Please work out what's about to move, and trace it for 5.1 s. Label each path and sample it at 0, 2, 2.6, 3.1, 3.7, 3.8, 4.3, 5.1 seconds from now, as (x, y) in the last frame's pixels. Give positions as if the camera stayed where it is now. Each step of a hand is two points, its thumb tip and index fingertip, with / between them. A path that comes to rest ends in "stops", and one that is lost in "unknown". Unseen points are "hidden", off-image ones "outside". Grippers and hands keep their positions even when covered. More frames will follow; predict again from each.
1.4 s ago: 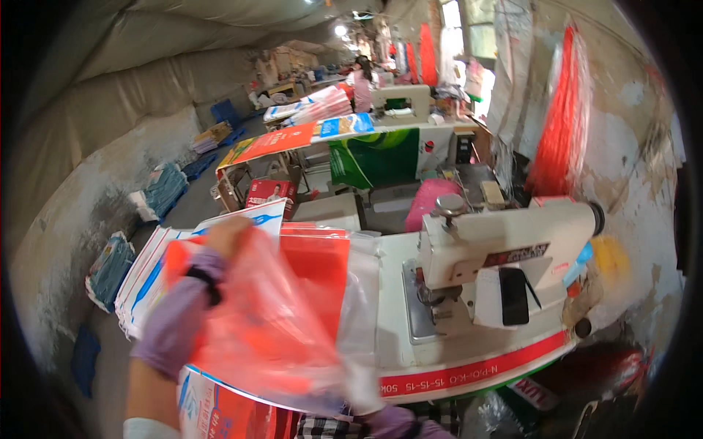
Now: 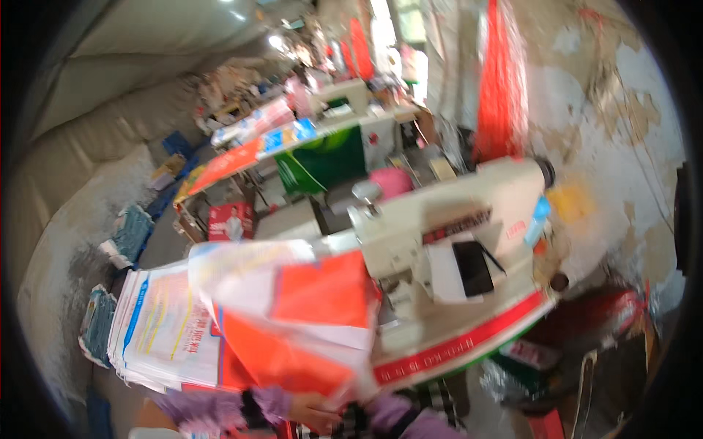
orange and white fertilizer bag with clear liner: (280, 313) (291, 321) (292, 319) (279, 310) (253, 310) (243, 320) (236, 335) (266, 308)
left hand: (336, 422)/(333, 428) (346, 426)/(353, 406) (334, 386)/(336, 386) (347, 351)/(357, 336) (125, 251)/(122, 261) (148, 284)/(144, 288) (350, 320)/(347, 306) (229, 365)/(236, 349)
right hand: (357, 351)/(351, 339) (375, 393)/(375, 368) (378, 386)/(392, 355) (376, 333)/(386, 307) (347, 392)/(358, 386) (338, 421)/(343, 413) (365, 425)/(365, 424) (374, 388)/(379, 383)

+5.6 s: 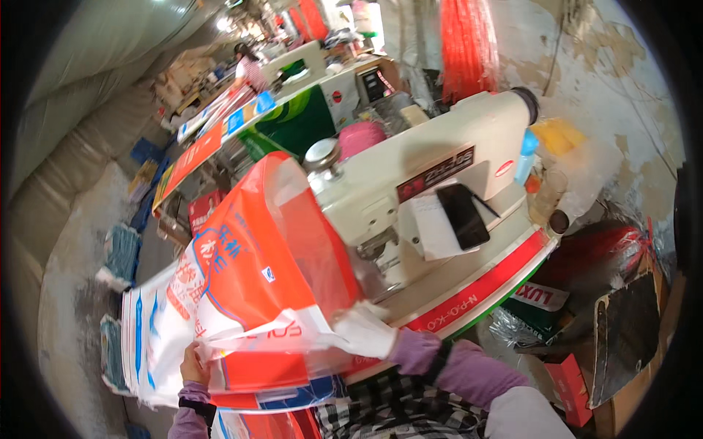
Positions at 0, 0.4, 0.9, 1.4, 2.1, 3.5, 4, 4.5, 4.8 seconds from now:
orange and white fertilizer bag with clear liner: (236, 277) (226, 299) (205, 341) (198, 350) outside outside stops
orange and white fertilizer bag with clear liner: (159, 335) (159, 335) (159, 335) (159, 335) (159, 335) (200, 335) (183, 335) (176, 344) (181, 338)
left hand: (212, 365)/(196, 346) (180, 368)/(177, 356) (216, 418)/(201, 413) (243, 438)/(250, 435) outside (310, 331)/(308, 333) (287, 339)/(287, 338) (280, 343)/(277, 331) (297, 348)/(293, 352)
right hand: (322, 333)/(337, 327) (306, 400)/(311, 386) (289, 308)/(280, 292) (279, 309)/(272, 296) (300, 399)/(298, 393) (319, 392)/(317, 399) (310, 332)/(320, 340) (290, 355)/(292, 345) (296, 354)/(291, 349)

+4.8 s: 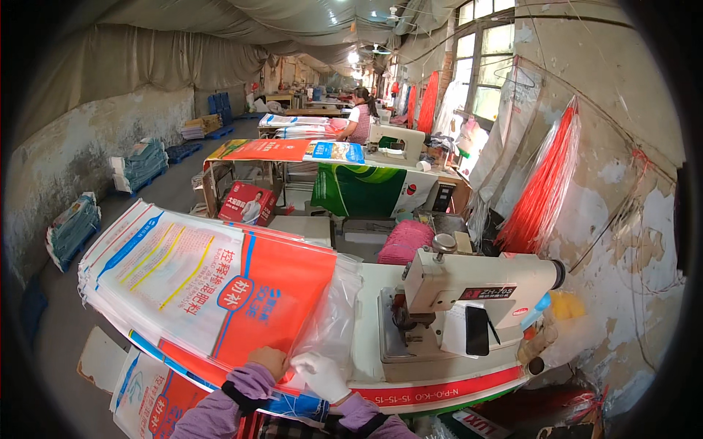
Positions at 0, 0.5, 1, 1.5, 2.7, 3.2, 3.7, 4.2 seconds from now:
orange and white fertilizer bag with clear liner: (222, 290) (218, 296) (197, 326) (198, 324) (258, 311) (291, 346) (296, 327) (300, 325)
left hand: (290, 363)/(281, 364) (286, 371)/(280, 376) outside/(214, 435) (205, 426)/(201, 430) (272, 229)/(280, 222) (363, 315)/(373, 315) (370, 316)/(369, 313) (346, 420)/(330, 427)
right hand: (297, 367)/(295, 361) (297, 381)/(286, 373) (307, 351)/(307, 344) (348, 323)/(364, 307) (324, 391)/(321, 384) (398, 428)/(400, 420) (397, 405)/(392, 401) (346, 385)/(342, 373)

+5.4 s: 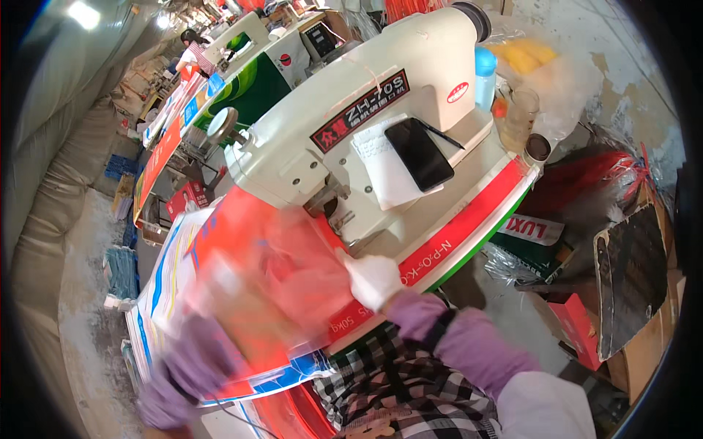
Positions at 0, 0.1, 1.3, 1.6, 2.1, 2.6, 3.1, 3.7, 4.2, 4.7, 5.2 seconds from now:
orange and white fertilizer bag with clear liner: (236, 280) (274, 283) (259, 294) (240, 284) (241, 294) (235, 313) (245, 289) (203, 307) (210, 339) (213, 328) (210, 340)
left hand: (308, 300)/(300, 294) (381, 387)/(375, 386) (407, 390)/(407, 385) (156, 294)/(151, 271) (143, 347)/(142, 338) (321, 240)/(314, 225) (275, 354)/(255, 337) (193, 379)/(189, 375) (297, 411)/(302, 403) (315, 398)/(320, 395) outside
right hand: (358, 279)/(351, 255) (348, 254)/(343, 230) (350, 250)/(347, 233) (351, 281)/(353, 274) (340, 375)/(336, 360) (372, 362)/(386, 363) (374, 314)/(389, 310) (289, 397)/(284, 387) (290, 286)/(280, 266) (299, 284)/(281, 265) (286, 225)/(252, 236)

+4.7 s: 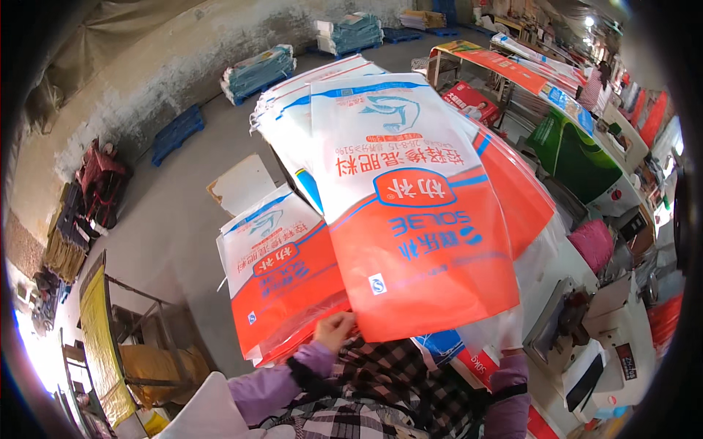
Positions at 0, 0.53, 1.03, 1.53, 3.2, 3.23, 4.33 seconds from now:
orange and white fertilizer bag with clear liner: (413, 189) (413, 196) (435, 194) (441, 188) (401, 206) (403, 204) (397, 204)
left hand: (354, 323)/(353, 322) (255, 437)/(266, 431) outside outside (272, 353)/(276, 349) (272, 349)/(276, 344) (337, 278)/(326, 268)
right hand: (501, 301)/(514, 276) (609, 351)/(600, 315) (548, 288)/(545, 259) (540, 283)/(536, 272) (505, 301)/(505, 286) (506, 299)/(506, 285) (482, 306)/(489, 285)

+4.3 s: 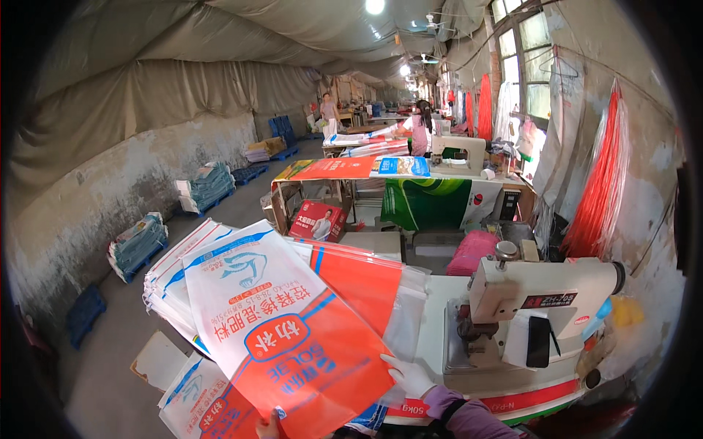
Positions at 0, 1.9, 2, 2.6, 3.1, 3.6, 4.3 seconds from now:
orange and white fertilizer bag with clear liner: (277, 336) (211, 409) stops
orange and white fertilizer bag with clear liner: (351, 280) (351, 280) (351, 280) (288, 302) stops
left hand: (269, 410)/(258, 407) (234, 429)/(234, 419) (303, 411)/(308, 398) (389, 378)/(383, 372) (383, 398)/(390, 390) (373, 370)/(375, 367) (364, 375)/(362, 359)
right hand: (389, 371)/(383, 354) outside outside (402, 368)/(402, 363) (399, 388)/(390, 388) (388, 367)/(383, 371) (359, 377)/(367, 374)

